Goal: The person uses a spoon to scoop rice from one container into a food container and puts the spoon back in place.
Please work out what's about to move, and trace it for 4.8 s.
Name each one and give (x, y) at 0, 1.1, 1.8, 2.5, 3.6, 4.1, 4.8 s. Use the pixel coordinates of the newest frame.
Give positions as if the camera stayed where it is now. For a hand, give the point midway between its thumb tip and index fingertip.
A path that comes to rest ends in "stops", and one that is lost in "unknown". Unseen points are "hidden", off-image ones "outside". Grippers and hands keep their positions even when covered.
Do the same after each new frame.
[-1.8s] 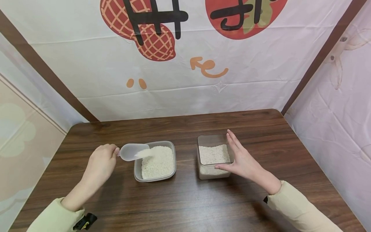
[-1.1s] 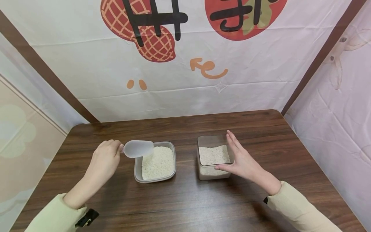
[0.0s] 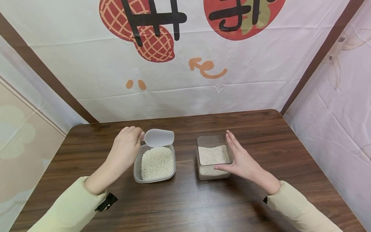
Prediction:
translucent plastic scoop: (159, 138) (181, 132) (193, 132) (202, 137) (213, 143) (212, 148) (210, 152)
left hand: (134, 136) (157, 130) (172, 128) (183, 134) (199, 139) (200, 142) (198, 145)

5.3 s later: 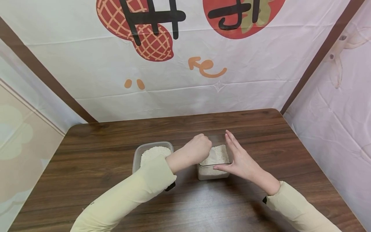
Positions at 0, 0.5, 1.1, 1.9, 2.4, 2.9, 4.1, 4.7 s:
translucent plastic scoop: (211, 154) (212, 155) hidden hidden (218, 157) (218, 157) (215, 153) (212, 148)
left hand: (198, 149) (198, 150) (201, 152) (204, 152) (203, 151) (203, 149) (193, 146) (187, 144)

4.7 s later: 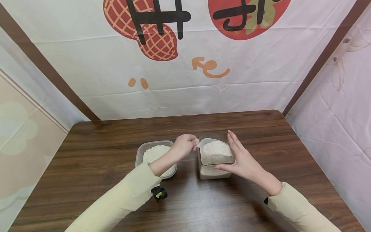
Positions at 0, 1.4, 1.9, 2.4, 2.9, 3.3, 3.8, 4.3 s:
translucent plastic scoop: (215, 148) (207, 141) (200, 140) (190, 142) (178, 143) (171, 146) (161, 150) (154, 155)
left hand: (190, 143) (181, 139) (173, 139) (162, 142) (151, 144) (145, 147) (135, 151) (128, 156)

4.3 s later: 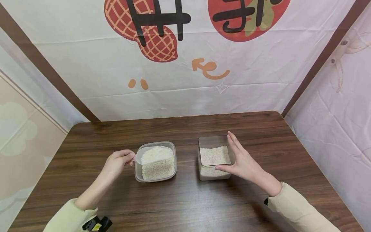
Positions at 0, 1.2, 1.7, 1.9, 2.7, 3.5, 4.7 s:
translucent plastic scoop: (154, 155) (147, 166) (143, 168) (140, 168) (142, 160) (155, 151) (179, 141)
left hand: (128, 157) (122, 163) (118, 163) (117, 163) (118, 156) (131, 146) (154, 137)

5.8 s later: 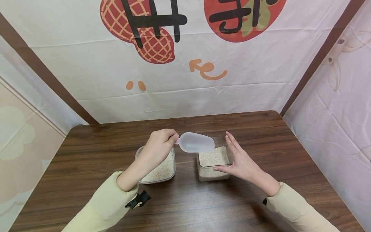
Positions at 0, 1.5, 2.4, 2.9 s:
translucent plastic scoop: (196, 142) (212, 151) stops
left hand: (170, 139) (191, 144) (192, 147) (191, 149)

